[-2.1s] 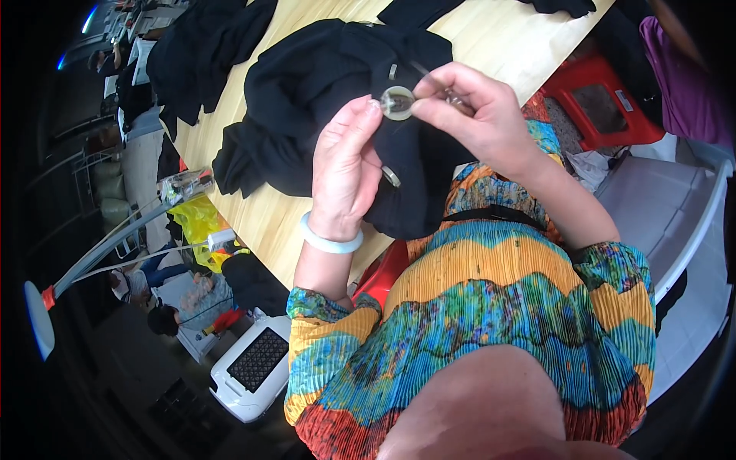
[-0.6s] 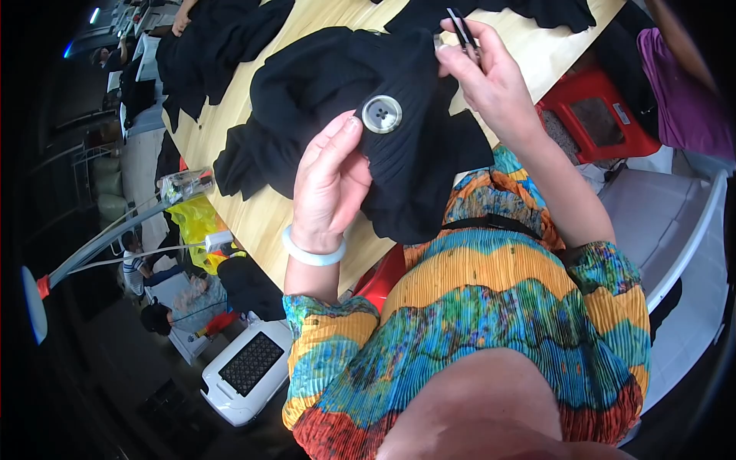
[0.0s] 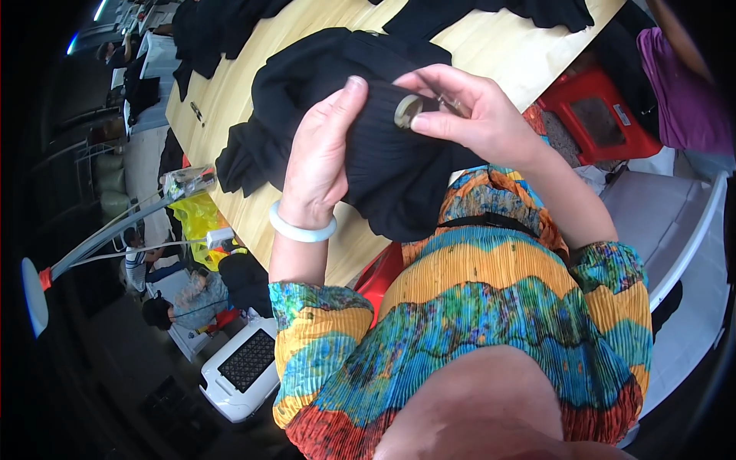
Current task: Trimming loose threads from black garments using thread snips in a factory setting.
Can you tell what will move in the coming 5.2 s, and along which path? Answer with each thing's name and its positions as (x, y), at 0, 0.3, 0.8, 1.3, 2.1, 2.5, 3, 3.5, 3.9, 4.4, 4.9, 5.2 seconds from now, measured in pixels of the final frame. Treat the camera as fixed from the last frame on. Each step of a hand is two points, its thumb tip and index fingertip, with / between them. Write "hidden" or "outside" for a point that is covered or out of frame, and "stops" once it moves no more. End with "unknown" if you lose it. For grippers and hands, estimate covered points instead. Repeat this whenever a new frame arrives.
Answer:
black buttoned cardigan: (357, 127) (354, 126) (353, 137) (351, 137) (359, 137) (362, 138) (358, 138) (364, 148) (359, 143) (360, 136) (368, 142) (369, 141)
metal thread snips: (449, 103) (444, 83) (439, 84) (453, 51) (408, 76) (409, 73) (406, 74) (407, 82) (404, 75) (403, 111) (402, 123) (395, 115)
left hand: (356, 80)/(390, 92) (335, 99)/(364, 91) (352, 117)/(343, 86) (342, 128)/(332, 104) (346, 103)/(340, 85) (343, 106)/(341, 101) (337, 114)/(331, 98) (358, 114)/(356, 107) (348, 115)/(350, 116) (328, 99)/(328, 96) (352, 106)/(351, 106) (346, 113)/(344, 112)
right hand: (418, 122)/(397, 86) (420, 114)/(401, 86) (413, 115)/(397, 90) (428, 85)/(410, 61) (387, 109)/(373, 81) (387, 104)/(376, 79) (387, 106)/(373, 80) (391, 115)/(372, 83) (386, 105)/(374, 78) (413, 112)/(398, 121) (401, 107)/(385, 131) (393, 110)/(383, 128)

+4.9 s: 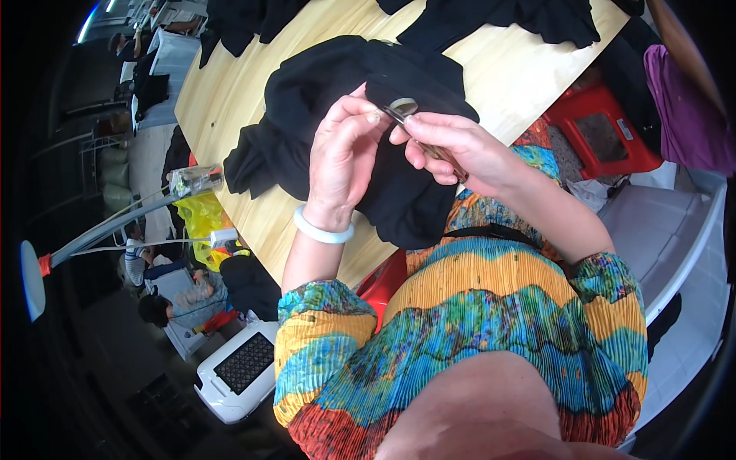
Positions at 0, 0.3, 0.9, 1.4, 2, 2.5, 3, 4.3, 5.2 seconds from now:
black buttoned cardigan: (379, 149) (381, 148) (362, 136) (359, 145) (318, 145) (328, 173) (296, 213) (337, 117) (347, 109)
metal thread snips: (416, 133) (410, 125) (461, 52) (384, 39) (310, 46) (276, 90) (224, 164) outside outside
left hand: (369, 113)/(368, 113) (362, 120)/(360, 119) (258, 240)/(260, 236) (336, 109)/(324, 77) (176, 106)/(182, 81) (184, 153)/(168, 127) (287, 209)/(252, 161) (281, 130)/(256, 122) (296, 126)/(268, 119)
right hand: (416, 117)/(399, 140) (409, 120)/(397, 137) (433, 60)/(436, 44) (377, 64)/(379, 47) (307, 76)/(278, 45) (251, 142)/(220, 100) (219, 236)/(193, 189) outside (316, 7)/outside

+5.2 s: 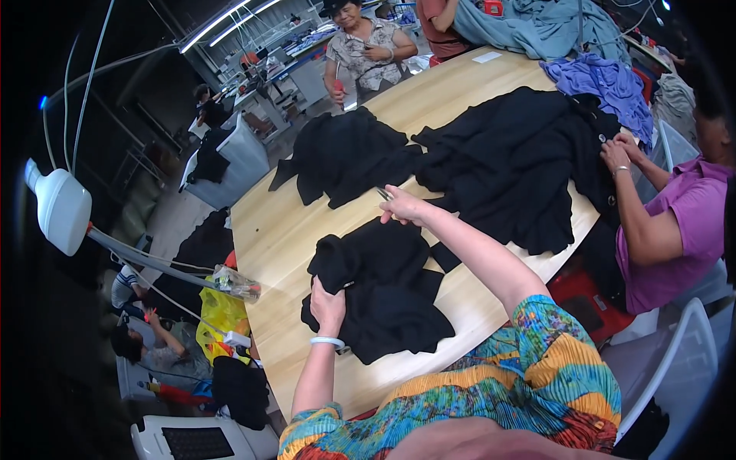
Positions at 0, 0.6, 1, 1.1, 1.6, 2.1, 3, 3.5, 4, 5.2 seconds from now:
black buttoned cardigan: (379, 290) (379, 291) (378, 291) (379, 291) (379, 291) (365, 286) (293, 189) (367, 90) (337, 160) (337, 160)
metal thread snips: (385, 195) (384, 203) (382, 203) (383, 197) (389, 211) (436, 233) (501, 256) (503, 268) (498, 293) hidden
left hand: (339, 290)/(319, 275) (339, 291)/(318, 276) (338, 292)/(318, 277) (339, 291)/(319, 277) (339, 289)/(320, 275) (294, 270)/(294, 261) (249, 56)/(240, 60) (353, 104)/(347, 87) (388, 158)/(387, 135) (629, 415)/(634, 409)
right hand: (381, 206)/(388, 186) (381, 214)/(387, 194) (379, 212)/(385, 192) (378, 209)/(384, 189) (386, 222)/(390, 204) (432, 244)/(426, 235) (500, 261)/(488, 257) (497, 274)/(486, 268) (488, 295)/(483, 284) (646, 447)/(640, 447)

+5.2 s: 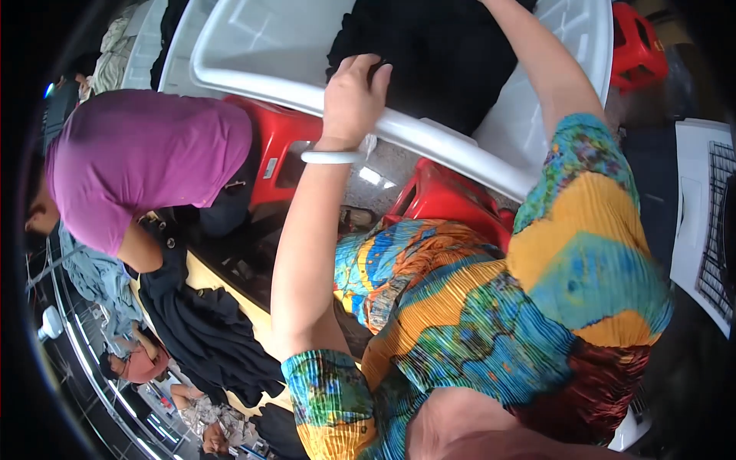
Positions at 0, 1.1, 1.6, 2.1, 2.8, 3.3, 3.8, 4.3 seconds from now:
black buttoned cardigan: (425, 58) (431, 59) (306, 212) (232, 311) (345, 446) (334, 438) (349, 380) (346, 394)
metal thread snips: hidden (442, 87) hidden hidden hidden hidden (319, 399) (329, 423)
left hand: (376, 74)/(365, 67) (403, 97)/(383, 98) (375, 125)/(330, 105) (200, 313)/(178, 287) outside outside (337, 449)/(340, 445) (369, 438)/(357, 419)
right hand: outside (444, 96)/(445, 95) (278, 21)/(309, 29) outside/(181, 458) outside outside (334, 408)/(331, 397) (344, 431)/(333, 421)

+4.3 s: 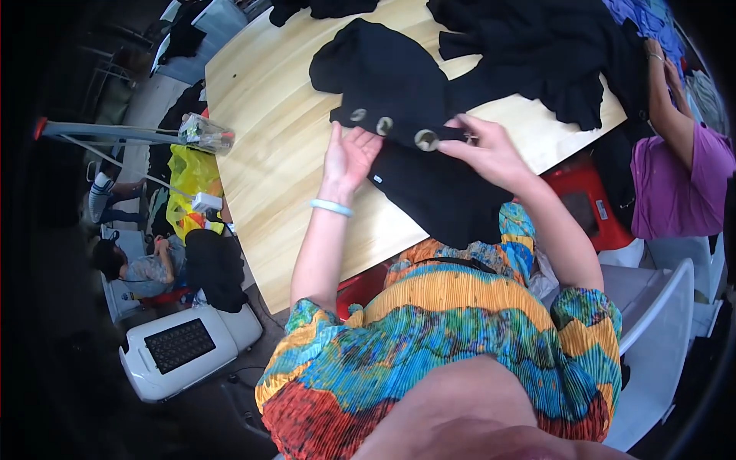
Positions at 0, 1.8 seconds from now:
metal thread snips: (466, 135) (377, 91)
right hand: (446, 145)/(452, 132) (358, 119)/(354, 81)

